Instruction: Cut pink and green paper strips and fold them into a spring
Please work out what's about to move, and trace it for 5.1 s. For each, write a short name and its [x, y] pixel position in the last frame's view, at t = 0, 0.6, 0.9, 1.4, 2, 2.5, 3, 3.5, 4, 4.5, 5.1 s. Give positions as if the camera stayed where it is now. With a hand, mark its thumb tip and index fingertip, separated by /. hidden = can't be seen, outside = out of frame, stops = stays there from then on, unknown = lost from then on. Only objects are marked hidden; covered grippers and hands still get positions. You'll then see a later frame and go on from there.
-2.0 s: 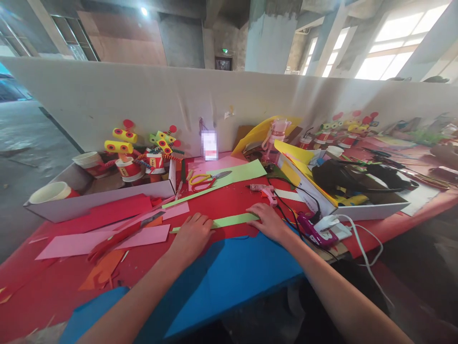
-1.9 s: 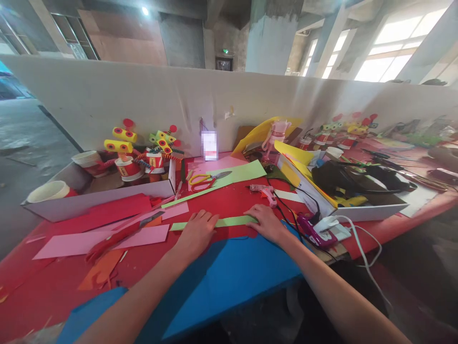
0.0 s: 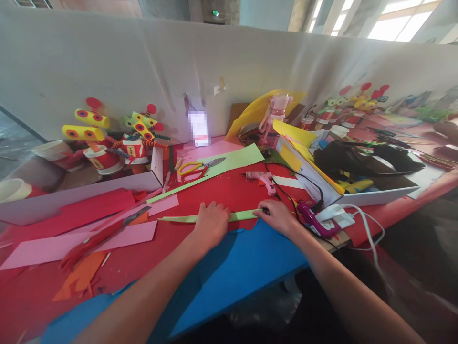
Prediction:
short light green paper strip: [230, 217] [234, 217] [235, 216] [234, 216] [222, 207] [224, 213] [219, 215] [216, 219] stops
left hand: [224, 215]/[225, 219] [225, 217]/[228, 218] [225, 218]/[229, 219] [224, 218]/[228, 218] [213, 207]/[217, 208] [215, 213]/[218, 216] [221, 212]/[215, 217] [208, 221]/[209, 225] [199, 218]/[194, 226] [190, 216]/[192, 222] [189, 218]/[195, 221]
right hand: [253, 210]/[259, 215] [253, 212]/[260, 216] [254, 213]/[263, 218] [254, 212]/[262, 217] [246, 203]/[250, 207] [244, 211]/[249, 213] [245, 213]/[251, 215] [228, 221]/[229, 214] [223, 217]/[226, 221] stops

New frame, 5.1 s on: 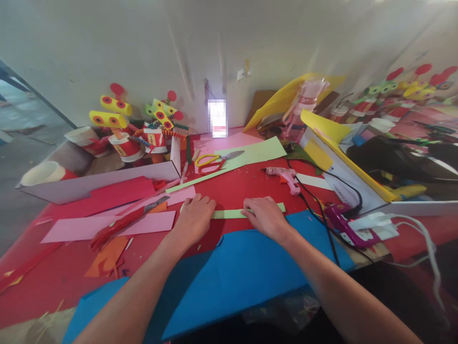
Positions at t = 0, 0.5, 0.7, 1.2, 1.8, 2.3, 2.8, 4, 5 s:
left hand: [207, 210]/[212, 213] [213, 210]/[221, 207] [224, 219]/[237, 214] [223, 220]/[239, 215] [220, 219]/[239, 215] [221, 221]/[238, 214] [220, 219]/[237, 212] stops
right hand: [243, 211]/[247, 214] [242, 211]/[246, 212] [243, 211]/[246, 212] [258, 207]/[260, 213] [268, 205]/[271, 209] [274, 207]/[276, 208] [273, 202]/[276, 203] [261, 233]/[262, 205] [261, 201]/[265, 204]

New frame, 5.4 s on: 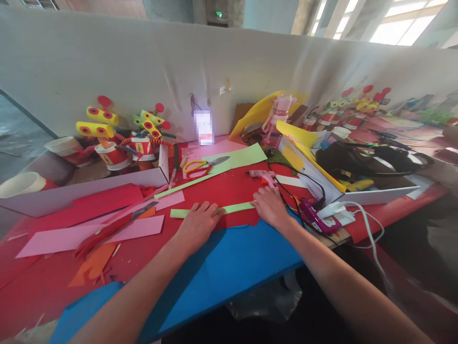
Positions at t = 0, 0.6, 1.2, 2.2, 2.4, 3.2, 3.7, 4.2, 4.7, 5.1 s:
short light green paper strip: [223, 209] [223, 209] [224, 209] [211, 215] [218, 209] [219, 211] stops
left hand: [213, 218]/[223, 212] [213, 220]/[223, 212] [211, 219]/[224, 212] [193, 215]/[192, 209] [201, 212]/[200, 217] [197, 211]/[193, 216] [194, 210]/[189, 215] [193, 208]/[189, 215] [192, 209]/[190, 215] [193, 206]/[191, 207]
right hand: [252, 202]/[256, 202] [220, 236]/[222, 209] [237, 232]/[236, 206] [213, 228]/[212, 203] [214, 220]/[215, 197] [218, 209]/[221, 213] [219, 209]/[222, 211] [220, 207]/[223, 211] [223, 206]/[224, 211] [222, 236]/[221, 214]

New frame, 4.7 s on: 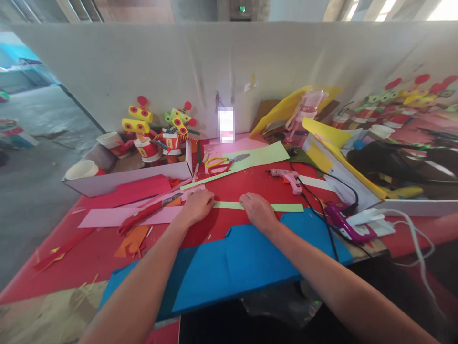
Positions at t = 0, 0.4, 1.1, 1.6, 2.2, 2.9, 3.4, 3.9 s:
short light green paper strip: [240, 205] [242, 206] [241, 208] [244, 195] [253, 184] [244, 182] [241, 195] [233, 178]
left hand: [213, 201]/[211, 207] [214, 198]/[212, 199] [234, 230]/[222, 207] [234, 198]/[237, 186] [216, 190]/[217, 195] [241, 198]/[232, 205] [234, 209]/[228, 216] [227, 195]/[228, 203]
right hand: [243, 201]/[243, 206] [241, 229]/[241, 209] [240, 230]/[239, 210] [228, 213]/[226, 201] [223, 190]/[223, 202] [237, 177]/[223, 183] [271, 157]/[254, 162] [252, 170]/[244, 169]

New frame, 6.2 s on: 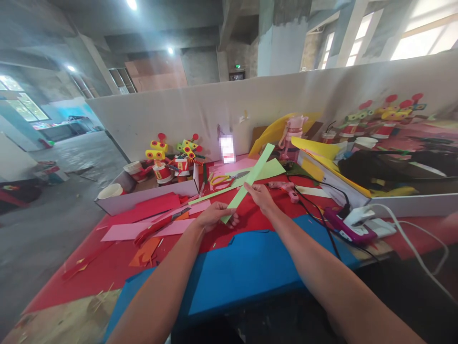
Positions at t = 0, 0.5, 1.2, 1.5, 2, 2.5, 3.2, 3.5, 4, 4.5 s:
short light green paper strip: [248, 183] [254, 180] [251, 196] [254, 209] [259, 204] [264, 210] [264, 212] [263, 211] hidden hidden
red utility knife: [162, 224] [162, 224] [162, 224] [162, 224] [151, 230] [171, 210] [206, 206] stops
left hand: [238, 210]/[238, 219] [235, 206]/[233, 216] [222, 216]/[216, 225] [221, 216]/[215, 224] [189, 199]/[189, 204] [180, 209]/[183, 208] [208, 207]/[215, 202] [208, 209]/[216, 205] stops

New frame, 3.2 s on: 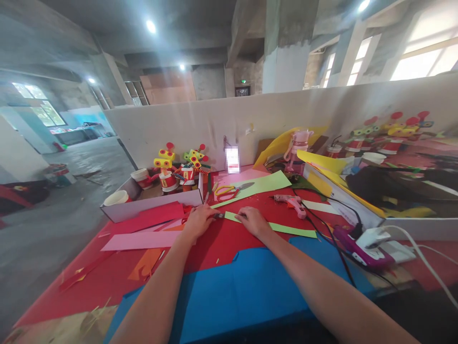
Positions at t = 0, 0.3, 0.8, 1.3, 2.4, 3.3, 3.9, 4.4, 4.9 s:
short light green paper strip: [270, 226] [269, 225] hidden hidden [273, 224] [274, 225] [250, 223] stops
left hand: [212, 218]/[219, 213] [212, 220]/[220, 216] [209, 221]/[218, 218] [210, 222]/[218, 219] [208, 220]/[217, 217] [216, 221]/[223, 220] [213, 222]/[220, 220] [214, 223]/[221, 221] [216, 223]/[224, 224]
right hand: [235, 215]/[238, 219] [229, 223]/[222, 217] unknown

